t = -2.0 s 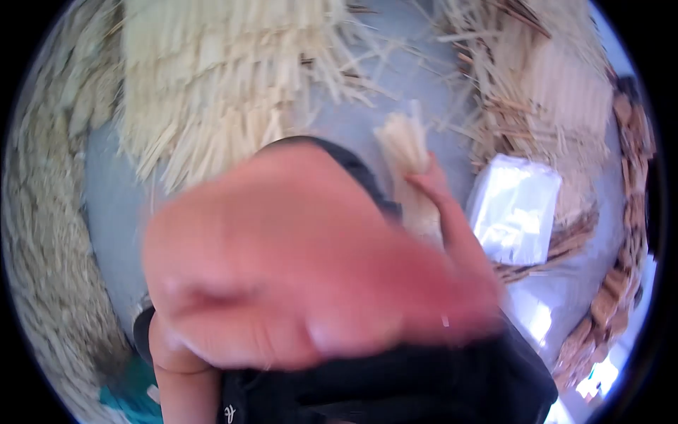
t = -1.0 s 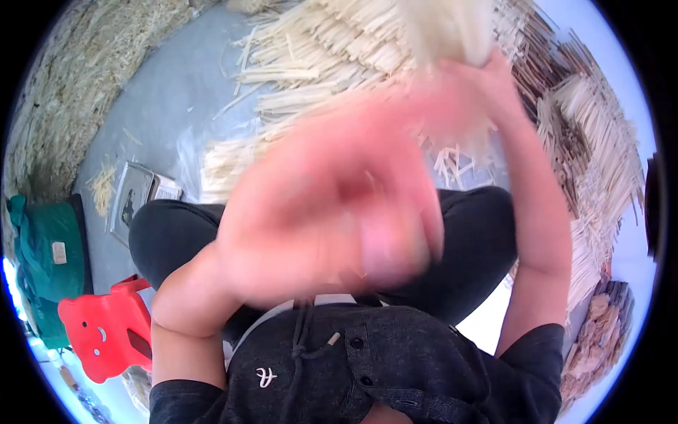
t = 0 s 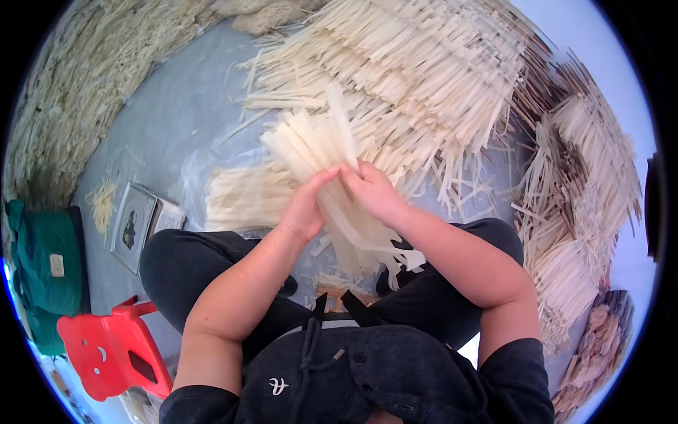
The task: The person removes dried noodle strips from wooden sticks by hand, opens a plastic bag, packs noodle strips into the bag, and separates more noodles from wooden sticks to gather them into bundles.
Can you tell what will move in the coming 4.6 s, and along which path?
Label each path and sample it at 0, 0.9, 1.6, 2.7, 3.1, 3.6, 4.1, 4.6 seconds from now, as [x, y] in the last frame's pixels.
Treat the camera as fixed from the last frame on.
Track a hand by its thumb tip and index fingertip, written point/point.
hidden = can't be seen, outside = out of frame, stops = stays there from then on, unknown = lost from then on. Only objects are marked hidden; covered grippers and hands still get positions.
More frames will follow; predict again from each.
bundle of dried noodle strips: [331, 175] [342, 179] [338, 178] [323, 168] [334, 161] [314, 154] [307, 115] [309, 146]
left hand: [331, 168]/[339, 164] [347, 164]/[355, 164] [340, 154]/[348, 154] [336, 148]/[324, 139] [351, 159]/[351, 146] [338, 150]/[337, 140] [319, 125]/[320, 121] [260, 184]/[249, 183]
right hand: [341, 167]/[338, 164] [365, 163]/[356, 144] [362, 158]/[354, 153] [334, 206]/[345, 152] [330, 206]/[351, 138] [339, 209]/[352, 151] [330, 174]/[332, 111] [328, 175]/[322, 133]

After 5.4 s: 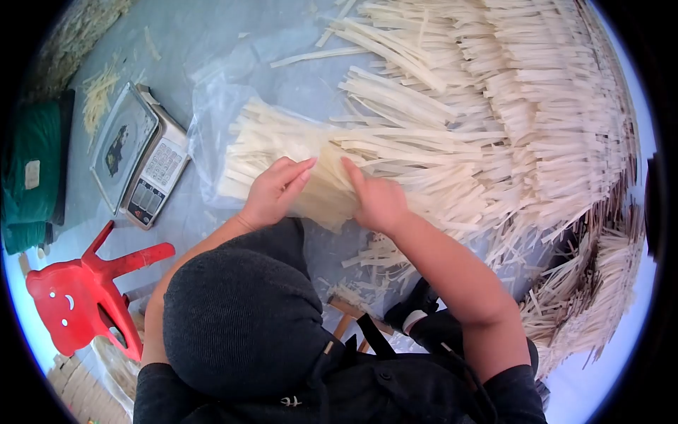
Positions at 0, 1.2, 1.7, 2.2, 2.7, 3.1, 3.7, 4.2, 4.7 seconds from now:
bundle of dried noodle strips: [312, 167] [299, 185] [316, 195] stops
loose bunch of dried noodle strips: [429, 180] [429, 180] [429, 180] [429, 180] [429, 180] [429, 180] [431, 187] [424, 192] [422, 196]
clear plastic bag: [249, 148] [500, 144] stops
left hand: [304, 176]/[312, 162] [289, 195]/[291, 169] [369, 112]/[392, 89] [415, 63]/[443, 57] [407, 71]/[412, 67] [426, 77]/[440, 73] [440, 126]/[440, 108] [428, 146]/[427, 119] [447, 186]/[447, 150]
right hand: [364, 210]/[349, 163] [319, 209]/[324, 183] [451, 203]/[443, 204] [492, 195]/[486, 194] [498, 205]/[493, 203] [499, 205]/[494, 203] [483, 243]/[476, 244] [457, 231]/[451, 242] [459, 217]/[452, 223]

